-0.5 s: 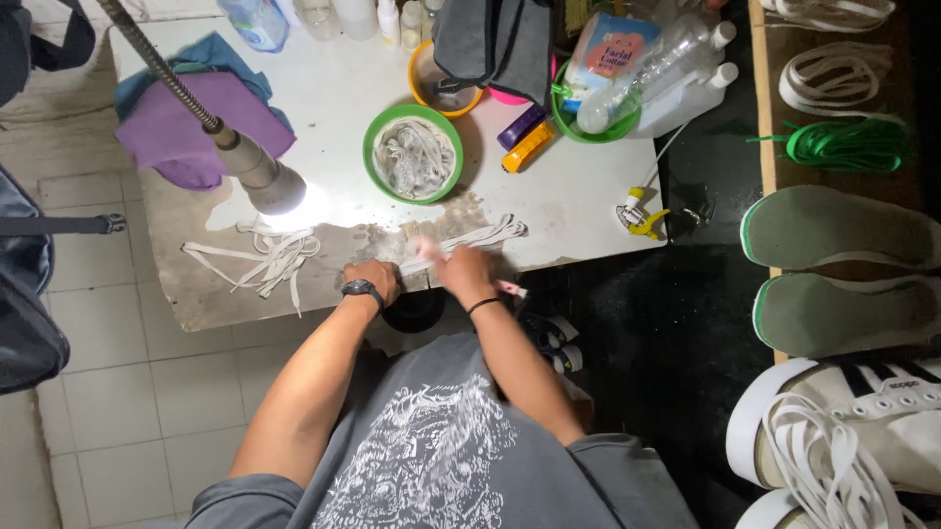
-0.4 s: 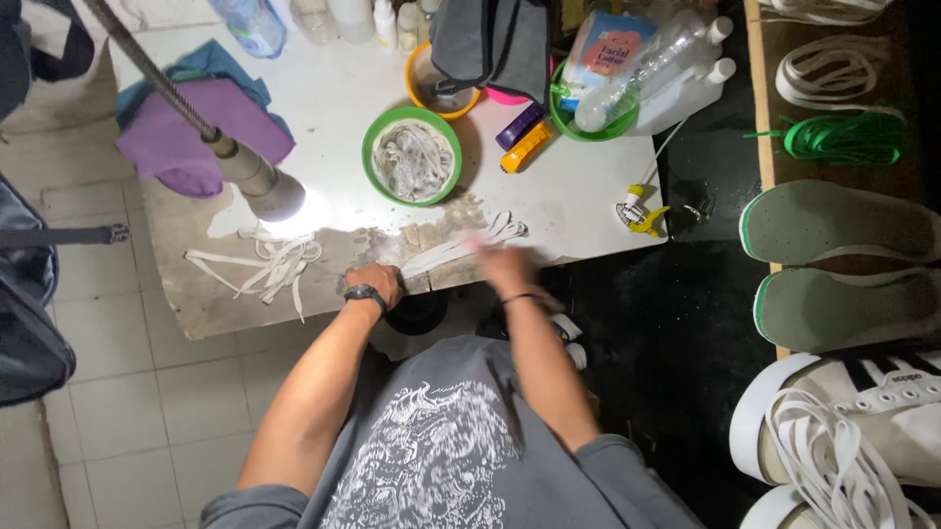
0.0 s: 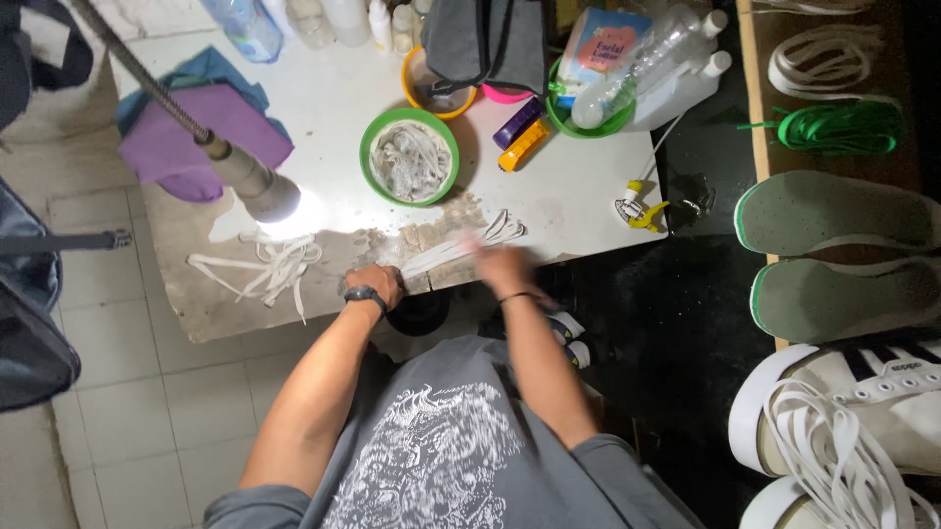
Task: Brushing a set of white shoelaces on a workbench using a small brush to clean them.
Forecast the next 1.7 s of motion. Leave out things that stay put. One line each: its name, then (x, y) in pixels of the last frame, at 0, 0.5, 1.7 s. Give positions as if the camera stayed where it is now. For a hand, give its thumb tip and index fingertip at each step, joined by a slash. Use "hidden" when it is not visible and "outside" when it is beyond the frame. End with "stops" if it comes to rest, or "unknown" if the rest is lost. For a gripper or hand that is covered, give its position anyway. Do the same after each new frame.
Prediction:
small pink brush: (503, 267) (562, 266) (533, 273)
right hand: (465, 247)/(484, 273) (530, 231)/(545, 261) (502, 251)/(516, 267)

